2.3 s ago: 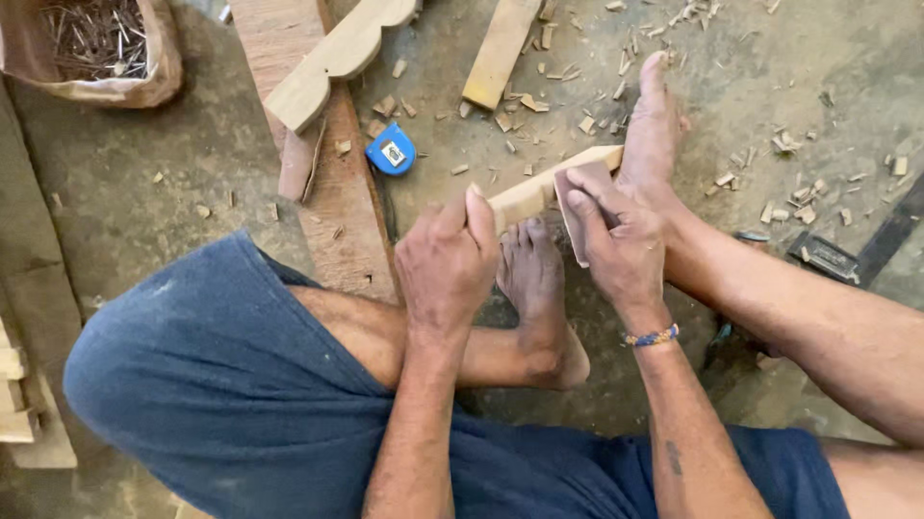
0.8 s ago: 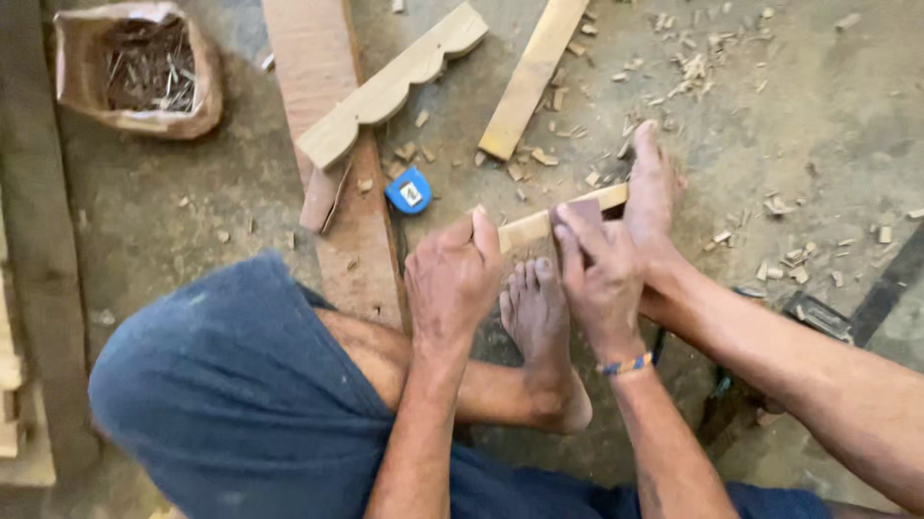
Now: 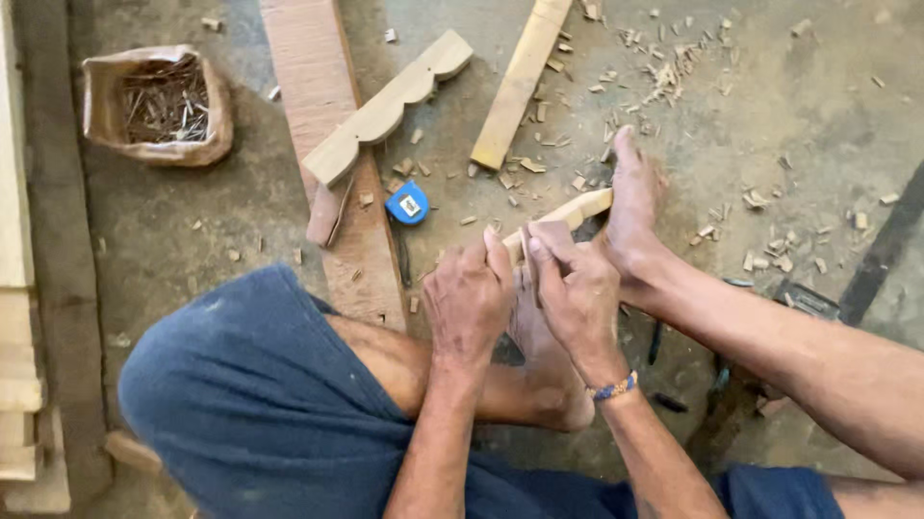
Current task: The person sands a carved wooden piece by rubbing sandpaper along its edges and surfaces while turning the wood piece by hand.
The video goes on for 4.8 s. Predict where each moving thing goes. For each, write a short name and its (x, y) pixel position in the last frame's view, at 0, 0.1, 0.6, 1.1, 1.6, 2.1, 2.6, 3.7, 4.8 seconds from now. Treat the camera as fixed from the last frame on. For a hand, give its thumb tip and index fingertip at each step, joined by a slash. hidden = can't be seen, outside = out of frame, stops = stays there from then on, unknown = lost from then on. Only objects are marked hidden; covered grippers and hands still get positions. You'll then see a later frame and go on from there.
scalloped carved wooden piece: (546, 228) (534, 238) (538, 241) (670, 251) (680, 281) (615, 285) (582, 300) (538, 285) (543, 293)
folded sandpaper piece: (549, 242) (535, 235) (588, 215) (677, 301) (694, 318) (649, 260) (609, 279) (552, 222) (574, 244)
left hand: (490, 220)/(487, 236) (495, 249)/(493, 270) (484, 248)/(482, 266) (517, 305)/(560, 327) (597, 393)/(602, 325) (576, 384)/(573, 344) (577, 334)/(592, 336) (541, 340)/(537, 351) (526, 323)/(540, 341)
right hand: (535, 238)/(535, 219) (544, 213)/(542, 207) (604, 192)/(600, 183) (727, 239)/(673, 231) (710, 249)/(667, 270) (650, 238)/(678, 194) (602, 262)/(595, 272) (550, 212)/(564, 222) (571, 244)/(578, 235)

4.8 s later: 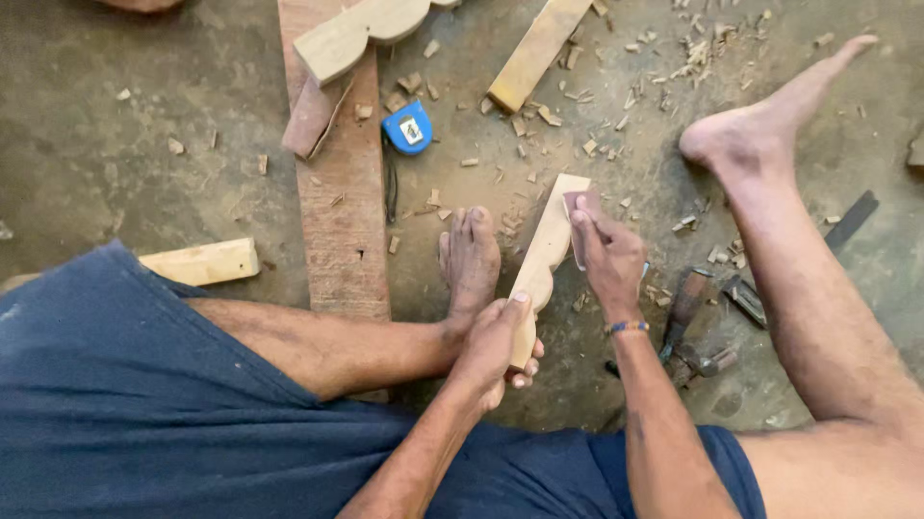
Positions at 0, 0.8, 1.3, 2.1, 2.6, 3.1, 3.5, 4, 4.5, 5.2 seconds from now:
scalloped carved wooden piece: (543, 264) (540, 242) (534, 253) (526, 244) (521, 249) (515, 258) (516, 254) (554, 239) (485, 228) (465, 203)
folded sandpaper piece: (577, 216) (589, 202) (582, 180) (583, 190) (567, 192) (557, 174) (557, 154) (592, 192) (570, 217) (546, 203)
left hand: (521, 293)/(531, 313) (528, 310)/(516, 306) (524, 315)/(523, 310) (518, 292)/(516, 294) (504, 288)/(508, 303) (501, 298)/(506, 315) (507, 287)/(504, 302) (570, 315)/(548, 206) (358, 172)/(400, 197) (374, 150)/(391, 164)
right hand: (578, 216)/(582, 207) (588, 199)/(608, 171) (588, 175)/(591, 160) (574, 177)/(579, 158) (576, 192)/(578, 173) (564, 171)/(566, 158) (563, 168)/(562, 152) (584, 185)/(615, 159) (576, 206)/(583, 182) (535, 199)/(535, 187)

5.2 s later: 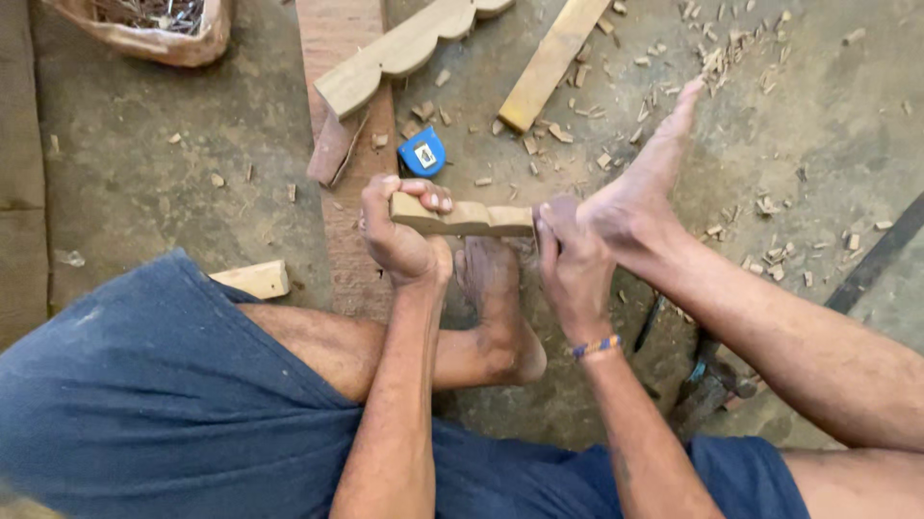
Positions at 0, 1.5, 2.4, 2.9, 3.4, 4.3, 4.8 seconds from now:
scalloped carved wooden piece: (471, 219) (472, 214) (470, 204) (468, 213) (469, 200) (470, 223) (490, 219)
left hand: (387, 172)/(402, 184) (380, 175)/(395, 184) (384, 163)/(403, 166) (377, 164)/(397, 167) (381, 150)/(400, 155) (378, 160)/(399, 165) (403, 181)/(418, 194)
right hand: (544, 215)/(544, 204) (553, 202)/(556, 202) (545, 206)/(547, 198) (550, 206)/(551, 205) (558, 204)/(561, 193) (554, 203)/(556, 211) (561, 195)/(565, 206)

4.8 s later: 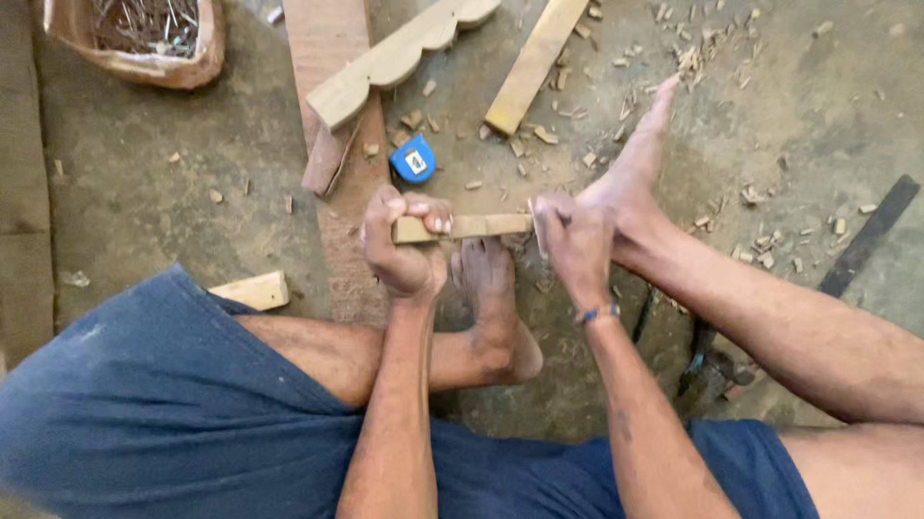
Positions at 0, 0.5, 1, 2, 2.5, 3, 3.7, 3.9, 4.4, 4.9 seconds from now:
scalloped carved wooden piece: (471, 226) (474, 233) (474, 227) (477, 220) (483, 226) (482, 232) (482, 233) (480, 235) (489, 220) (489, 220)
folded sandpaper piece: (544, 222) (546, 216) (538, 211) (557, 224) (559, 216) (548, 224) (519, 227) (513, 223) (524, 212) (530, 232)
left hand: (383, 194)/(399, 205) (399, 212)/(414, 224) (400, 213)/(417, 227) (382, 185)/(405, 199) (391, 200)/(411, 215) (379, 213)/(405, 226) (385, 206)/(402, 216) (388, 213)/(405, 226) (387, 196)/(406, 206) (386, 192)/(403, 203)
right hand: (544, 199)/(549, 209) (547, 203)/(548, 211) (537, 198)/(540, 209) (562, 216)/(560, 213) (563, 206)/(560, 232) (547, 209)/(545, 210) (523, 216)/(523, 206) (521, 198)/(517, 191) (514, 218)/(503, 199) (533, 213)/(532, 205)

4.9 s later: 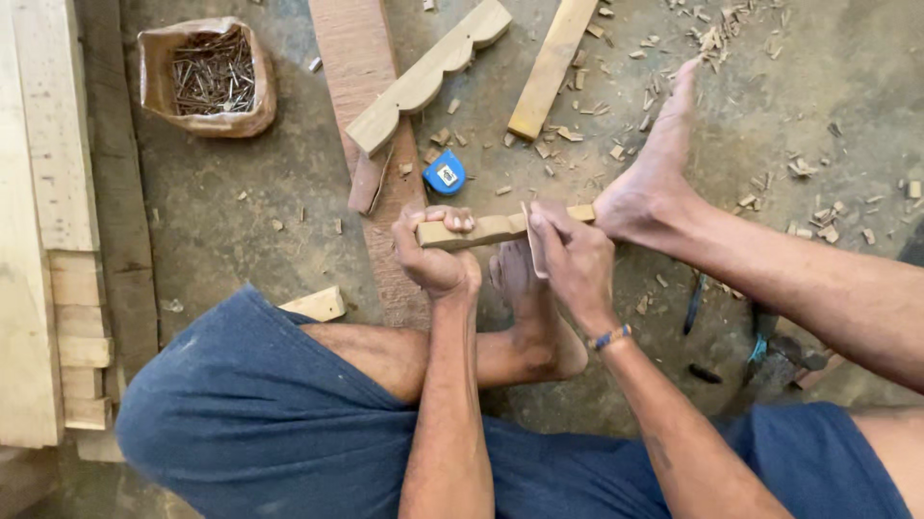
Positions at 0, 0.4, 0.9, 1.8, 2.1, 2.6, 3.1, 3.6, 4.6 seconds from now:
scalloped carved wooden piece: (502, 226) (496, 233) (494, 235) (490, 235) (495, 239) (511, 225) (500, 240) (500, 219) (521, 223)
folded sandpaper piece: (539, 234) (545, 225) (531, 217) (520, 220) (523, 220) (541, 207) (529, 223) (536, 212) (651, 221)
left hand: (406, 210)/(423, 218) (408, 228)/(424, 239) (401, 215)/(417, 221) (410, 208)/(427, 217) (414, 207)/(433, 217) (419, 206)/(439, 214) (411, 214)/(432, 218) (408, 200)/(432, 201) (375, 220)/(401, 220)
right hand: (537, 215)/(540, 208) (550, 206)/(548, 197) (521, 230)/(523, 219) (504, 229)/(503, 216) (509, 225)/(509, 213) (541, 190)/(550, 203) (534, 206)/(530, 198) (536, 208)/(535, 195) (659, 202)/(639, 193)

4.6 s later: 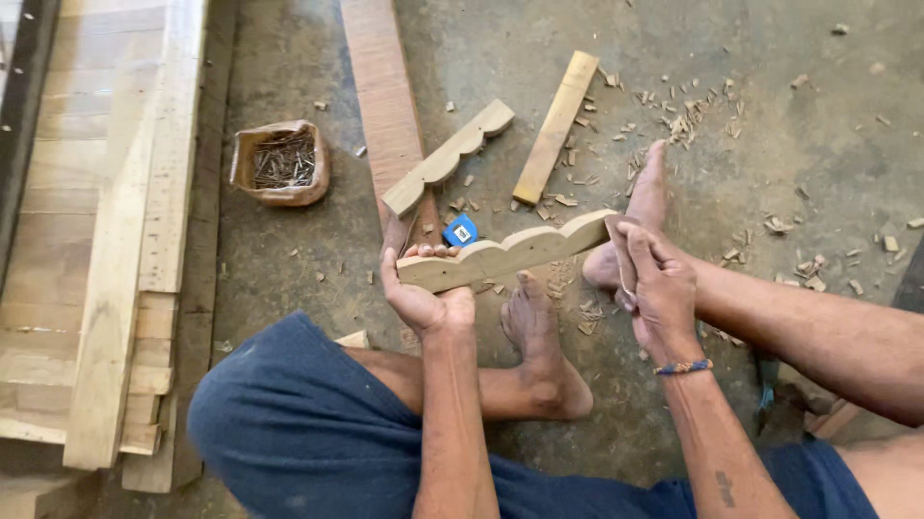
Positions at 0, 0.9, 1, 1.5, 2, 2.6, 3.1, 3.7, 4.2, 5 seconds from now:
scalloped carved wooden piece: (508, 254) (659, 275) (662, 271) (637, 272) (578, 286) (588, 287) (574, 286) (560, 278) (576, 263) (578, 259)
folded sandpaper piece: (621, 251) (697, 280) (703, 280) (682, 280) (718, 256) (676, 239) (587, 254) (564, 249) (577, 258) (575, 256)
left hand: (387, 250)/(408, 250) (639, 328)/(628, 234) (652, 326)/(648, 236) (583, 339)/(564, 316) (541, 310)/(525, 292) (540, 287)/(521, 270) (561, 298)/(543, 269) (557, 302)/(548, 280) (547, 292)/(534, 264) (544, 283)/(529, 255)
right hand: (625, 234)/(610, 228) (681, 227)/(667, 242) (672, 233)/(666, 248) (665, 234)/(662, 260) (717, 250)/(734, 228) (682, 240)/(708, 207) (583, 265)/(592, 237) (569, 256)/(571, 234) (580, 249)/(579, 238) (567, 263)/(565, 252)

